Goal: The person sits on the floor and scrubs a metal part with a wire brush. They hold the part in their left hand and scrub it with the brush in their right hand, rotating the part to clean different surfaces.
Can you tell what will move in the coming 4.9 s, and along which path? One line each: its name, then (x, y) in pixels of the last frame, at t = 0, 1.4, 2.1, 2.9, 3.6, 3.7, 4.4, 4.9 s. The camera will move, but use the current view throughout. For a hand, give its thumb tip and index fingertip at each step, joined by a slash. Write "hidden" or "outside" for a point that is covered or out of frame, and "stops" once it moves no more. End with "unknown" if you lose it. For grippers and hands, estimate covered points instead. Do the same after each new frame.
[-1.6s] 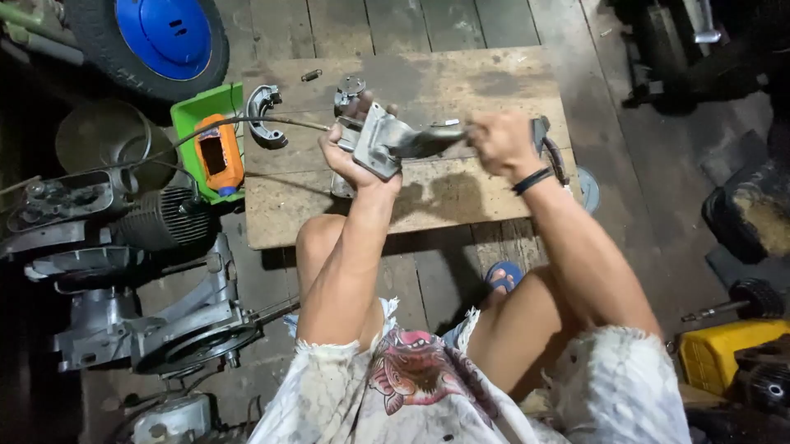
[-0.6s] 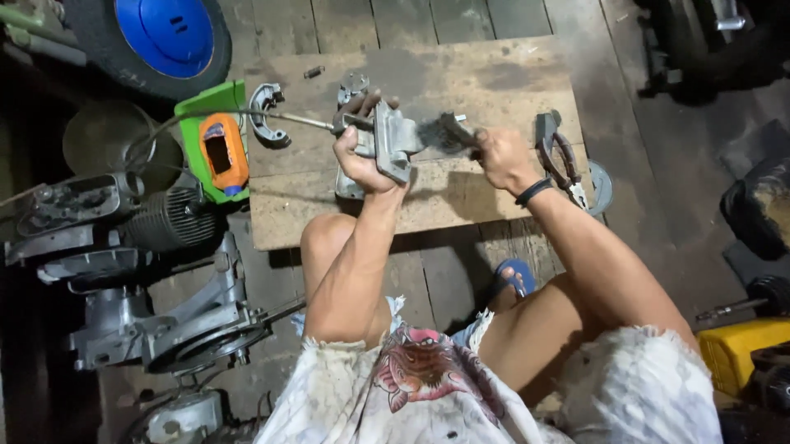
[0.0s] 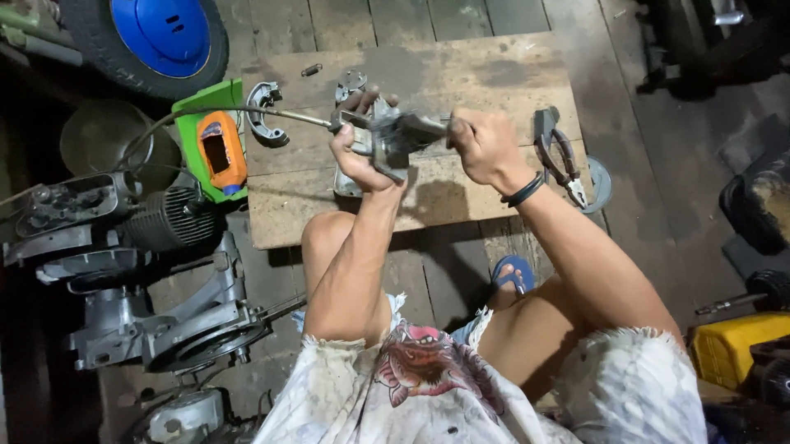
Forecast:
gray metal brake pedal assembly with cable: (386, 141) (385, 132) (383, 132) (375, 128) (386, 128) (385, 127) (373, 123) (355, 120)
wire brush with red handle: (422, 127) (449, 120) (452, 121) (443, 114) (455, 113) (441, 115) (439, 110) (401, 109)
left hand: (349, 127)/(356, 97) (339, 122)/(346, 96) (340, 123)/(347, 97) (327, 118)/(333, 88) (340, 118)/(350, 90) (345, 120)/(355, 91) (325, 116)/(332, 87) (310, 120)/(310, 81)
right hand: (446, 122)/(455, 144) (474, 120)/(480, 143) (474, 120)/(484, 143) (470, 114)/(477, 139) (482, 115)/(491, 135) (468, 120)/(478, 138) (468, 115)/(479, 136) (424, 112)/(432, 139)

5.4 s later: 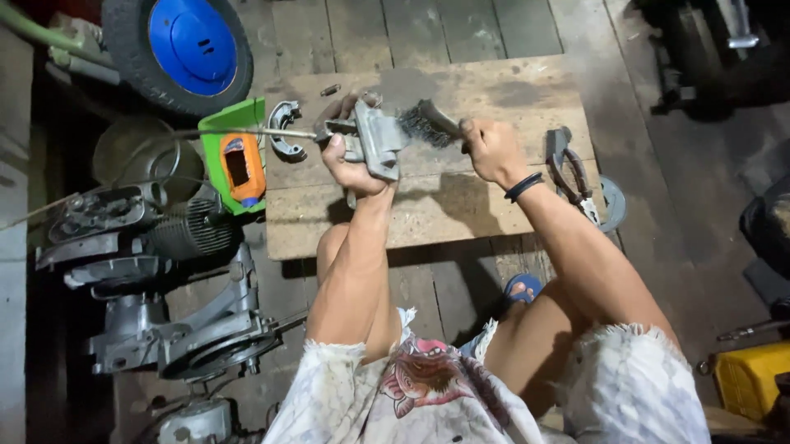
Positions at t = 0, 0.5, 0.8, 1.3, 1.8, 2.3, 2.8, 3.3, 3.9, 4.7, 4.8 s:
gray metal brake pedal assembly with cable: (377, 138) (398, 149) (402, 146) (403, 152) (413, 152) (407, 149) (408, 151) (404, 146) (401, 144) (395, 144) (403, 144)
wire brush with red handle: (441, 122) (426, 124) (446, 124) (446, 138) (461, 135) (460, 145) (461, 142) (476, 140) (454, 149) (482, 135) (464, 142)
left hand: (336, 137)/(337, 105) (366, 134)/(365, 105) (366, 142)/(369, 112) (369, 146)/(372, 118) (378, 145)/(382, 116) (365, 140)/(370, 111) (370, 142)/(377, 110) (363, 135)/(372, 105) (353, 134)/(367, 100) (352, 131)/(356, 99) (362, 132)/(364, 102)
right hand: (461, 122)/(465, 148) (448, 123)/(452, 150) (446, 140)/(470, 153) (461, 147)/(475, 157) (474, 135)/(479, 160) (481, 143)/(487, 167) (489, 146)/(498, 161) (497, 142)/(506, 159) (479, 147)/(488, 161) (509, 136)/(530, 149) (493, 134)/(509, 149)

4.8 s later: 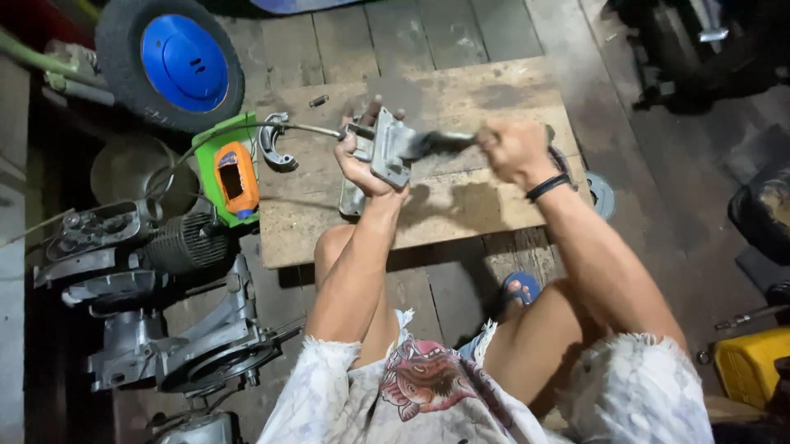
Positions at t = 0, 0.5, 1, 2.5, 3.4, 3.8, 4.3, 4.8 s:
wire brush with red handle: (449, 142) (442, 149) (475, 138) (479, 137) (447, 149) (455, 148) (484, 135) (445, 152)
left hand: (350, 136)/(350, 106) (348, 137)/(360, 108) (341, 137)/(352, 105) (350, 139)/(365, 110) (354, 137)/(370, 112) (348, 137)/(365, 112) (346, 137)/(360, 113) (354, 137)/(369, 114)
right hand: (477, 132)/(494, 147) (469, 143)/(488, 155) (501, 134)/(516, 156) (503, 136)/(515, 161) (472, 144)/(486, 157) (478, 141)/(496, 154) (509, 136)/(530, 151) (469, 143)/(493, 152)

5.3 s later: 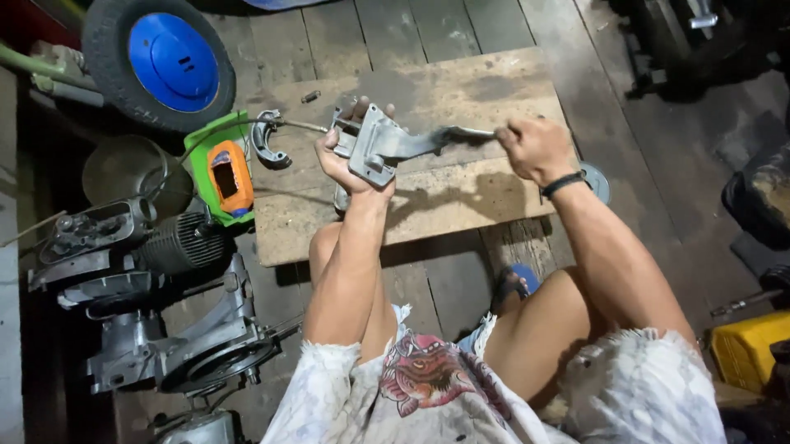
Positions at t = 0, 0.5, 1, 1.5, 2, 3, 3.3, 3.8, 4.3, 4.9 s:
gray metal brake pedal assembly with cable: (378, 144) (380, 143) (380, 143) (364, 143) (339, 152) (385, 141) (377, 141) (382, 144) (389, 146) (396, 143)
wire brush with red handle: (470, 134) (452, 140) (460, 137) (504, 135) (548, 76) (453, 124) (455, 133) (446, 140) (436, 138) (446, 128)
left hand: (333, 132)/(348, 105) (337, 131)/(353, 107) (338, 131)/(353, 103) (323, 133)/(341, 99) (291, 144)/(310, 99) (353, 127)/(351, 100) (335, 125)/(342, 108) (347, 125)/(358, 107) (363, 130)/(365, 106) (367, 126)/(368, 106)
right hand: (495, 132)/(517, 142) (485, 137)/(497, 140) (483, 134)/(499, 142) (528, 136)/(539, 152) (561, 104)/(568, 89) (468, 138)/(464, 125) (472, 141)/(464, 127) (467, 155)/(456, 134) (456, 147)/(445, 126) (456, 143)/(454, 138)

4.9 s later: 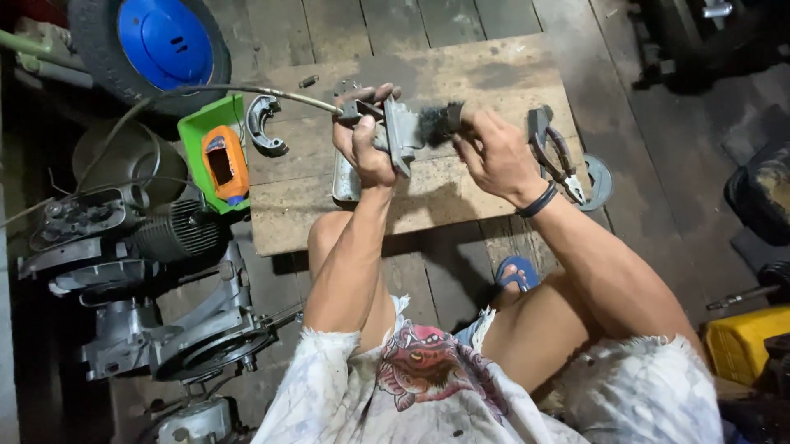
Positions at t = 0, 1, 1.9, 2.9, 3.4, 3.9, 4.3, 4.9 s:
gray metal brake pedal assembly with cable: (397, 134) (401, 133) (402, 131) (407, 136) (399, 127) (384, 151) (384, 108) (339, 105)
wire brush with red handle: (449, 120) (450, 119) (456, 127) (461, 124) (517, 112) (483, 124) (478, 101) (420, 120)
left hand: (367, 116)/(369, 95) (369, 119)/(373, 98) (367, 120)/(369, 97) (371, 121)/(376, 102) (370, 119)/(363, 104) (340, 127)/(340, 125) (349, 80)/(350, 68) (309, 85)/(300, 76)
right hand: (459, 135)/(458, 130) (462, 133)/(458, 122) (481, 144)/(467, 117) (479, 136)/(473, 122) (520, 120)/(511, 103) (488, 122)/(481, 111) (483, 91)/(476, 83) (429, 122)/(423, 107)

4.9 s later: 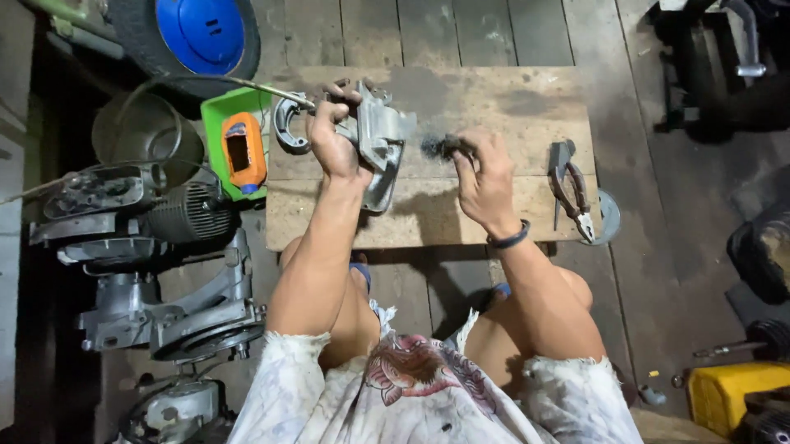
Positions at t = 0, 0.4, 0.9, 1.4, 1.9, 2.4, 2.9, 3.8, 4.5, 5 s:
gray metal brake pedal assembly with cable: (375, 127) (393, 125) (395, 129) (404, 132) (407, 135) stops
left hand: (350, 104)/(343, 95) (374, 116)/(363, 101) (378, 116)/(366, 106) (386, 115)/(377, 104) (389, 116)/(380, 106) (393, 109)/(386, 101) stops
right hand: (457, 150)/(454, 136) (454, 139)/(447, 124) (450, 138)/(444, 130) (452, 142)/(444, 129) (459, 142)/(457, 130) (468, 141)/(464, 129) (467, 139)/(462, 123) (470, 140)/(469, 123) (467, 143)/(464, 126) (463, 149)/(462, 129)

